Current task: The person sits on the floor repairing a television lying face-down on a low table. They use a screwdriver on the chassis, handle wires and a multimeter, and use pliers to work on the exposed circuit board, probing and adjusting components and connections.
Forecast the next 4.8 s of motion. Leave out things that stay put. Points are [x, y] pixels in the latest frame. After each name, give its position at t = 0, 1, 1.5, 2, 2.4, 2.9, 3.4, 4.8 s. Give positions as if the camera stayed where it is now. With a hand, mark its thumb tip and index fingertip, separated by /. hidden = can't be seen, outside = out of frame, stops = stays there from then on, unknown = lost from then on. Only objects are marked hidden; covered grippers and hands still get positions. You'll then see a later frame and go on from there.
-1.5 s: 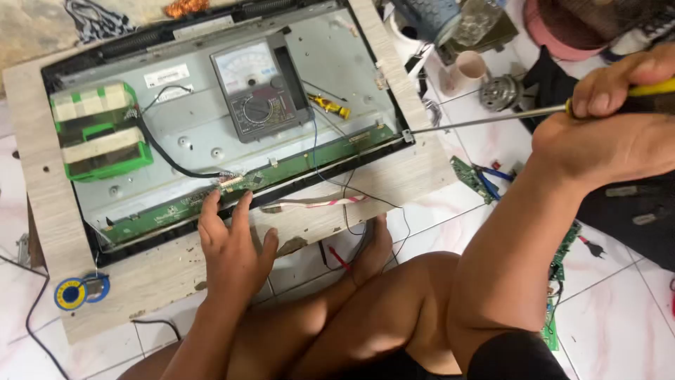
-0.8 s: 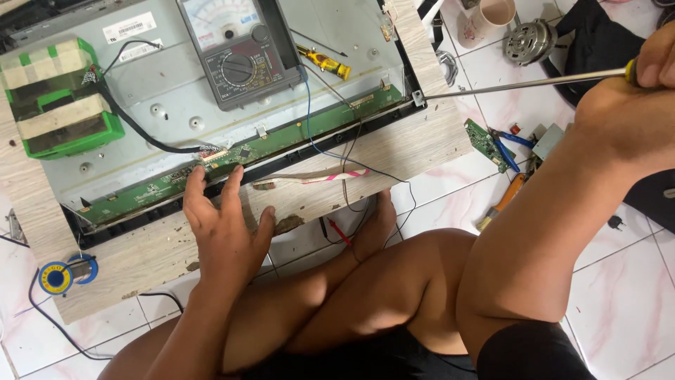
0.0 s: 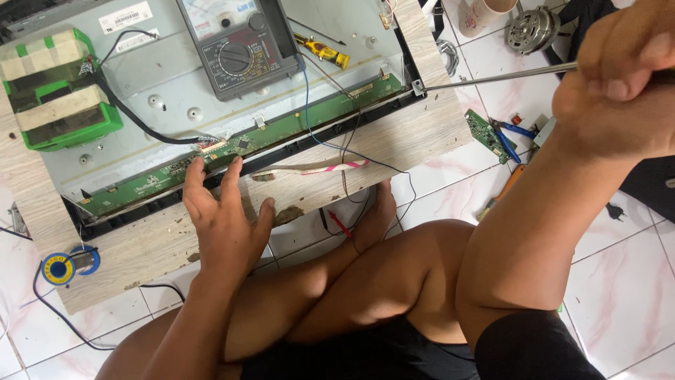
long screwdriver with yellow-black handle: [559, 69] [525, 26] [527, 18] [532, 3] [544, 12] outside [582, 3] hidden
left hand: [269, 202]/[238, 162] [269, 201]/[240, 161] [272, 202]/[244, 162] [270, 203]/[240, 163] [267, 215]/[237, 175] [271, 222]/[235, 177] [266, 230]/[237, 186] [268, 229]/[241, 186]
right hand: outside/[649, 65] outside/[632, 17] unknown

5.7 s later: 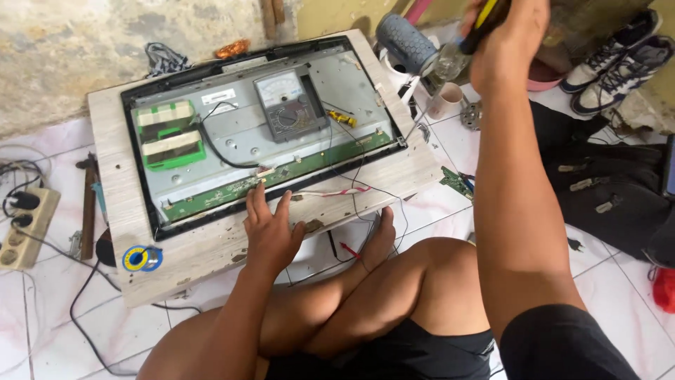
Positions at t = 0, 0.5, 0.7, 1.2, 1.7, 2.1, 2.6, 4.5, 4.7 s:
long screwdriver with yellow-black handle: [454, 69] [453, 77] [450, 73] [452, 68] [446, 66] [444, 62] [437, 69] [447, 80] [451, 93]
right hand: outside outside outside outside outside outside [523, 21]/[509, 25] outside/[477, 12] [510, 8]/[485, 19]

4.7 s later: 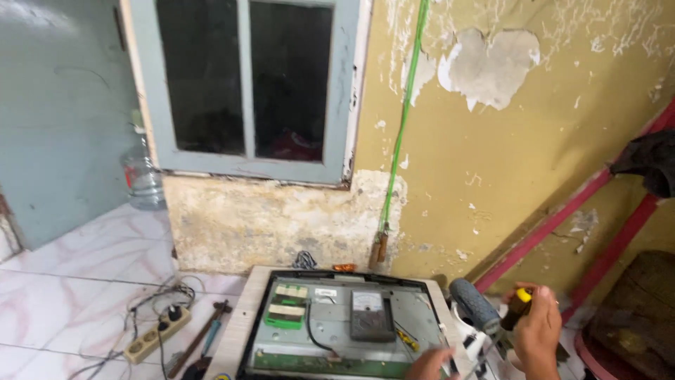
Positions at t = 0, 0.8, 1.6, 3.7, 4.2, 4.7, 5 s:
long screwdriver with yellow-black handle: [502, 335] [512, 339] [523, 352] hidden hidden outside outside
right hand: [542, 288]/[528, 290] [497, 350]/[499, 343] [501, 354]/[510, 356] unknown

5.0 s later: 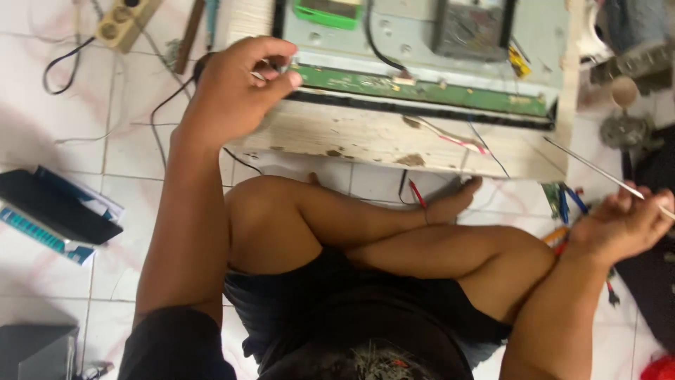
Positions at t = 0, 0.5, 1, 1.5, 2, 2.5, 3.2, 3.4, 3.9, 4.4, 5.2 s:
long screwdriver with yellow-black handle: [628, 188] [663, 216] outside [544, 194] [527, 211] stops
white and pink toothbrush: [448, 136] [448, 136] [448, 136] [448, 136] [448, 136] [448, 136] [448, 136] [448, 136] [448, 136] [448, 136] [437, 160]
left hand: [293, 79]/[288, 51] [415, 161]/[427, 131] [416, 158]/[427, 136] [423, 145]/[430, 129] [416, 152]/[424, 132] [410, 165]/[417, 148] [409, 159]/[414, 146] [413, 161]/[418, 149] [412, 166]/[417, 153] [412, 171]/[417, 157] [421, 165]/[431, 147]
right hand: [667, 201]/[660, 198] [653, 207]/[652, 200] outside [526, 208]/[521, 209] [522, 185]/[524, 179] [505, 210]/[510, 195] [479, 188]/[482, 192] [468, 182]/[473, 186] [462, 189]/[472, 206] [460, 187]/[470, 203] [499, 199]/[519, 197]

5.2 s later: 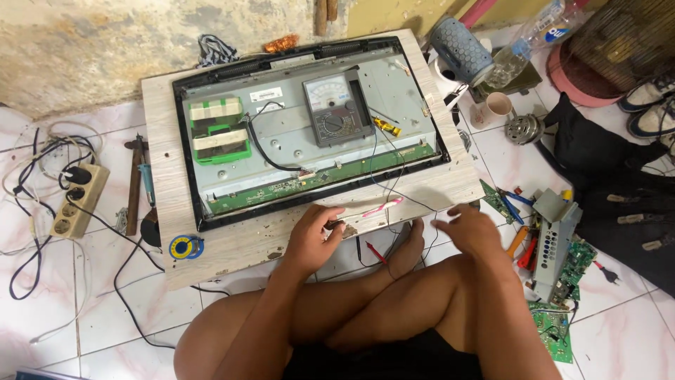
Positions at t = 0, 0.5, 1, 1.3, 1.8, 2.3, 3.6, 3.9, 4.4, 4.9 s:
white and pink toothbrush: [365, 213] [364, 235] [372, 229] [378, 224] [380, 222] [422, 190] hidden [449, 175] stops
blue and yellow solder spool: [186, 248] [186, 248] [186, 248] [186, 248] [186, 248] [186, 248] [341, 207] [344, 206] [345, 206] [341, 212]
small yellow screwdriver and thin metal tool: [386, 126] [386, 126] [386, 126] [386, 126] [386, 126] [386, 126] [386, 126] [380, 117] [379, 104] [379, 100]
left hand: [342, 226]/[343, 209] [358, 240]/[360, 228] [342, 275]/[326, 279] [275, 278]/[263, 284] [209, 269]/[202, 274] [201, 223]/[175, 210] [347, 220]/[343, 191] [346, 215]/[346, 188] [345, 217]/[345, 189] [258, 149]/[240, 134]
right hand: [434, 224]/[451, 214] [377, 244]/[376, 213] [381, 243]/[380, 238] [380, 234]/[381, 227] [378, 235]/[379, 228] [416, 204]/[418, 199] [390, 117]/[395, 99] [384, 126]/[391, 115] [385, 123]/[388, 96] [383, 117]/[391, 91]

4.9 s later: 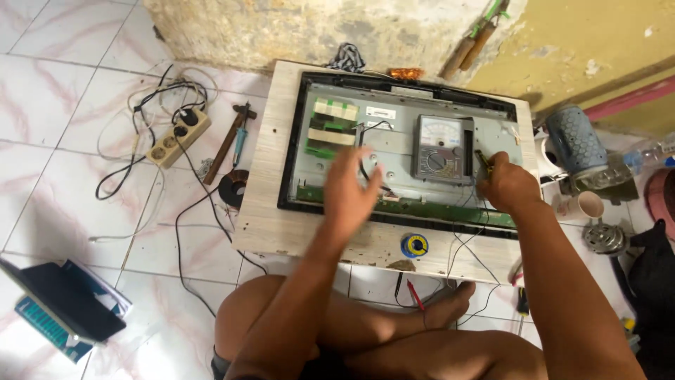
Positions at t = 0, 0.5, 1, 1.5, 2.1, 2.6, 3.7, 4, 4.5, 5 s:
small yellow screwdriver and thin metal tool: [487, 166] [547, 233] [524, 255] [480, 252] [560, 256] [616, 259] [579, 288] [578, 280] [560, 275] [558, 268]
green plastic box with tape strips: [332, 128] [332, 121] [345, 136] [365, 141] [428, 172] [582, 221] [553, 263] [555, 267] [554, 264] [556, 254]
left hand: [380, 168]/[368, 150] [361, 150]/[324, 109] [366, 163]/[340, 123] [381, 167]/[357, 125] [416, 221]/[424, 165] [373, 179]/[365, 149] [334, 197]/[328, 186] [341, 192]/[335, 182] [357, 194]/[352, 185] [379, 210]/[380, 200]
right hand: [481, 181]/[496, 162] [549, 237]/[534, 226] [527, 280]/[518, 252] [478, 255]/[478, 250] [444, 179]/[446, 185] [615, 247]/[598, 255] [566, 275]/[562, 288] [573, 281]/[578, 283] [553, 274]/[567, 277] [580, 237]/[590, 231]

